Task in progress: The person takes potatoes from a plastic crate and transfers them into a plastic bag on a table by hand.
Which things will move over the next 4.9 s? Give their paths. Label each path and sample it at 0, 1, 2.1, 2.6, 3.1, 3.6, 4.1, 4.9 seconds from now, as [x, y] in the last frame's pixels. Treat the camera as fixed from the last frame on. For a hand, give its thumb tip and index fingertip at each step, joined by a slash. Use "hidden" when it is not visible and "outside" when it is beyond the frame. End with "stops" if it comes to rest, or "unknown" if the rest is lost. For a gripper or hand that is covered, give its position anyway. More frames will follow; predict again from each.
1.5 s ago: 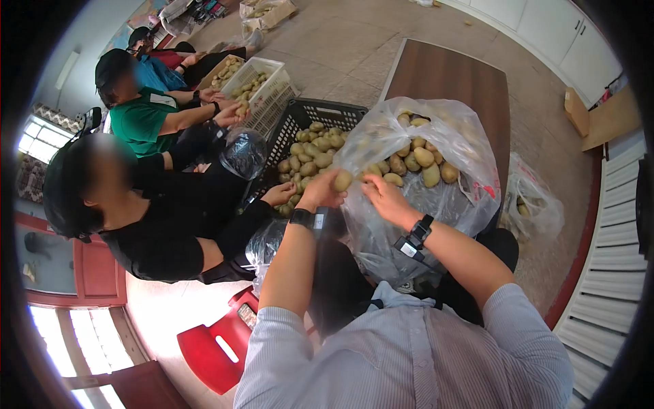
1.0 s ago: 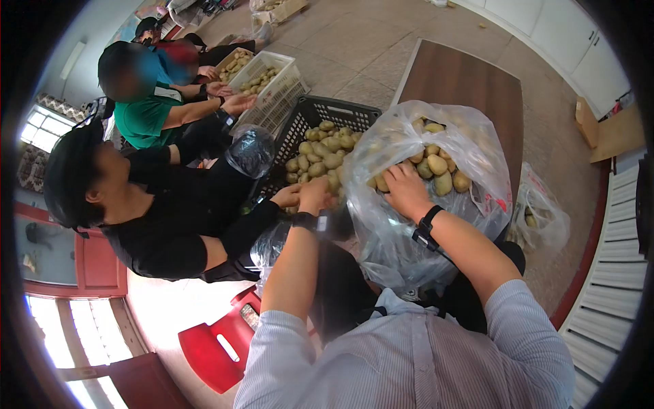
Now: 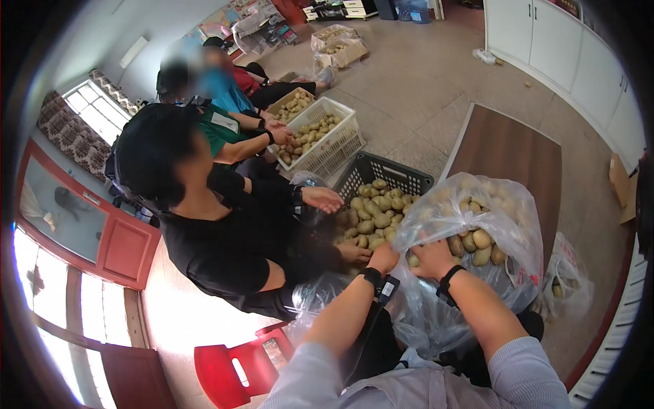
yellow potato: hidden [447, 291] [448, 286] [437, 268] [407, 244] [370, 235] hidden hidden
yellow potato: hidden hidden hidden hidden [470, 305] [470, 305] [484, 302] [468, 322]
left hand: [396, 252]/[393, 250] [403, 254]/[393, 245] [426, 257]/[423, 256] [445, 270]/[438, 266] [407, 237]/[408, 238] [375, 235]/[373, 231] [361, 231]/[365, 233] [386, 236]/[389, 235]
right hand: [413, 267]/[412, 243] [450, 299]/[451, 281] [452, 295]/[448, 280] [434, 284]/[444, 259] [459, 295]/[467, 273] [457, 303]/[467, 284] [461, 302]/[465, 283] [460, 289]/[467, 275]

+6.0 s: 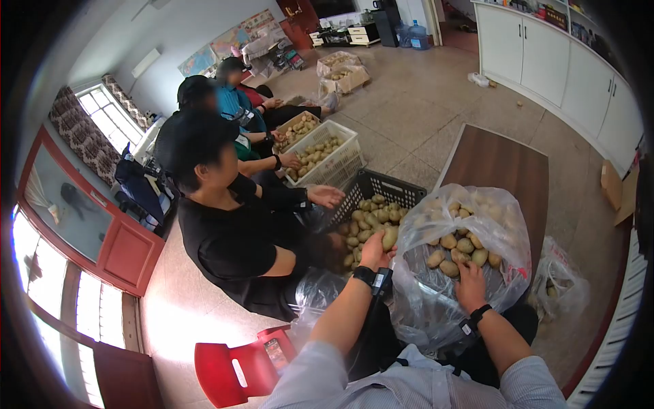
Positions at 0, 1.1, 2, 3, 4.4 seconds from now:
yellow potato: [461, 257] [460, 274] [418, 254] hidden hidden
left hand: [381, 230]/[389, 233] [355, 234]/[361, 237] [415, 244]/[418, 248] [368, 239]/[365, 239] [398, 241]/[399, 245]
right hand: [459, 283]/[462, 265] [460, 279]/[465, 267] [426, 263]/[428, 250] [451, 277]/[452, 262] [434, 276]/[441, 263]

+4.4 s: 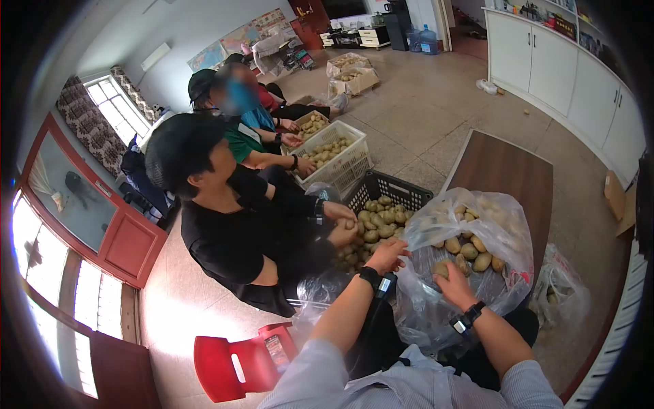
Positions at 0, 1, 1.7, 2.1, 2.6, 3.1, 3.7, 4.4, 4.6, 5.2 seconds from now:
left hand: [404, 241]/[405, 245] [366, 239]/[363, 236] [350, 238]/[350, 238] [398, 248]/[388, 246] [427, 282]/[413, 290] [443, 306]/[439, 312] [436, 301]/[436, 306] [428, 294]/[420, 290] [420, 285]/[410, 281] [435, 269]/[432, 261]
right hand: [438, 277]/[445, 265] outside [422, 308]/[427, 282] [458, 310]/[472, 296] [453, 326]/[468, 313] [454, 311]/[469, 312] [450, 304]/[453, 309] [442, 314]/[446, 317] [464, 282]/[469, 278] [485, 231]/[491, 223]

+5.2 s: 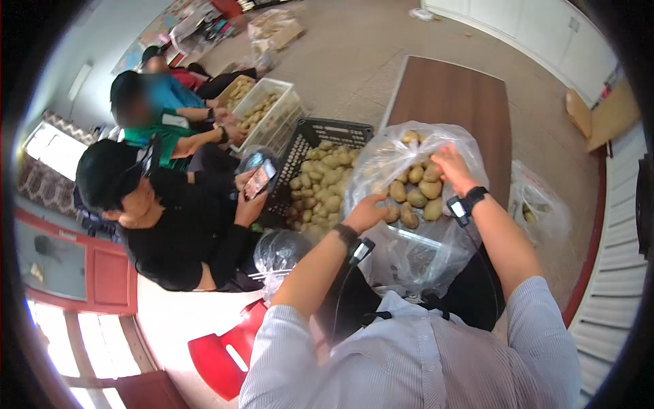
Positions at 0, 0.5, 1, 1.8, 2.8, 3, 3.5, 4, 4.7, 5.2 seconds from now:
large clear plastic bag: [415, 204] [426, 196] [416, 200] stops
yellow potato: hidden [434, 208] [434, 208] [434, 208] [424, 189] [422, 191] [423, 188] [398, 210] [321, 185] hidden
left hand: [387, 208]/[384, 199] [364, 177]/[360, 168] [356, 186]/[356, 180] [342, 186]/[346, 186] [379, 185]/[382, 188] [378, 189]/[382, 193] [385, 189]/[388, 194] [399, 193]/[404, 199] [311, 182]/[319, 181] [319, 191]/[316, 198]
right hand: [435, 157]/[442, 147] [450, 146]/[460, 134] [443, 172]/[449, 155] [432, 220]/[430, 201] [430, 204]/[425, 187] [430, 202]/[427, 182] [425, 196]/[430, 182] [408, 206]/[412, 198] [432, 222]/[431, 205] [430, 232]/[429, 213]

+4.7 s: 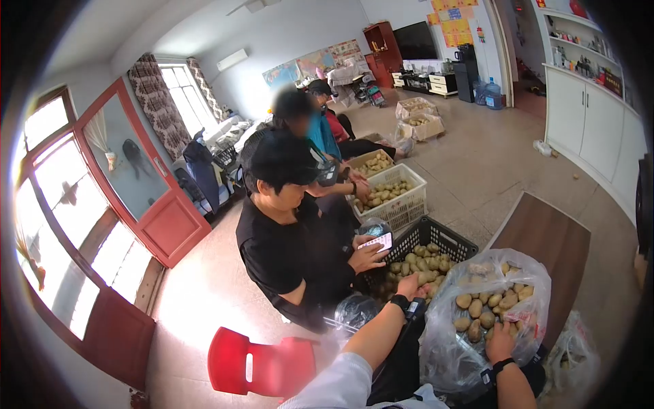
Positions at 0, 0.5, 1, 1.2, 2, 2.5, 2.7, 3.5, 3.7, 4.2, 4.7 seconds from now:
yellow potato: hidden hidden [488, 338] [489, 333] [476, 316] [454, 281] [439, 276] hidden hidden hidden hidden
yellow potato: hidden hidden hidden hidden hidden hidden hidden [503, 326] [492, 320] [477, 305] [440, 276]
left hand: [420, 271]/[424, 274] [416, 281]/[410, 286] [439, 277]/[439, 276] [465, 290]/[464, 290] [482, 305]/[480, 310] [448, 272]/[454, 276] [435, 275]/[436, 278] [437, 279]/[437, 279] [464, 288]/[462, 288] [481, 301]/[477, 305] [438, 268]/[441, 279]
right hand: [492, 340]/[498, 326] [487, 347]/[493, 332] [485, 346]/[493, 332] [486, 342]/[495, 330] [487, 317]/[486, 321] [500, 334]/[510, 324] [501, 342]/[510, 332] [499, 327]/[506, 318] [497, 317]/[492, 315] [488, 311]/[482, 316] [512, 320]/[528, 306]

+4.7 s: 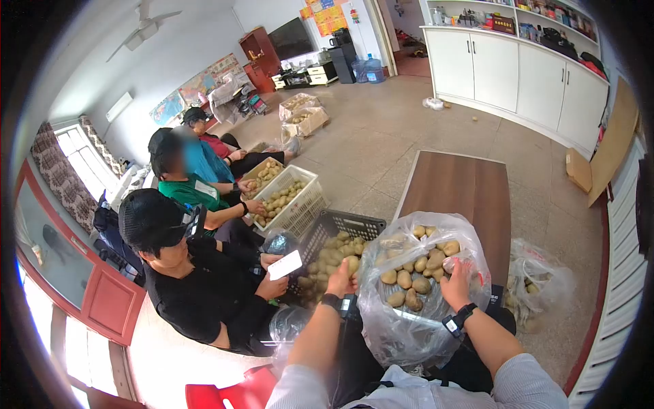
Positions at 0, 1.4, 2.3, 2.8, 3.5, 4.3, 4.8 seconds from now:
yellow potato: [350, 265] [346, 288] hidden hidden hidden hidden hidden
large yellow potato: hidden hidden hidden [443, 284] [419, 280] [344, 285] hidden
left hand: [345, 259]/[354, 267] [336, 276]/[339, 280] [349, 269]/[351, 270] [352, 272]/[355, 275] [379, 273]/[379, 275] [345, 265]/[349, 271] [330, 280]/[328, 284]
right hand: [446, 278]/[458, 259] [456, 263]/[460, 263] [447, 284]/[446, 275] [442, 298]/[443, 282] [424, 278]/[417, 272] [448, 294]/[452, 284] [445, 290]/[451, 274]

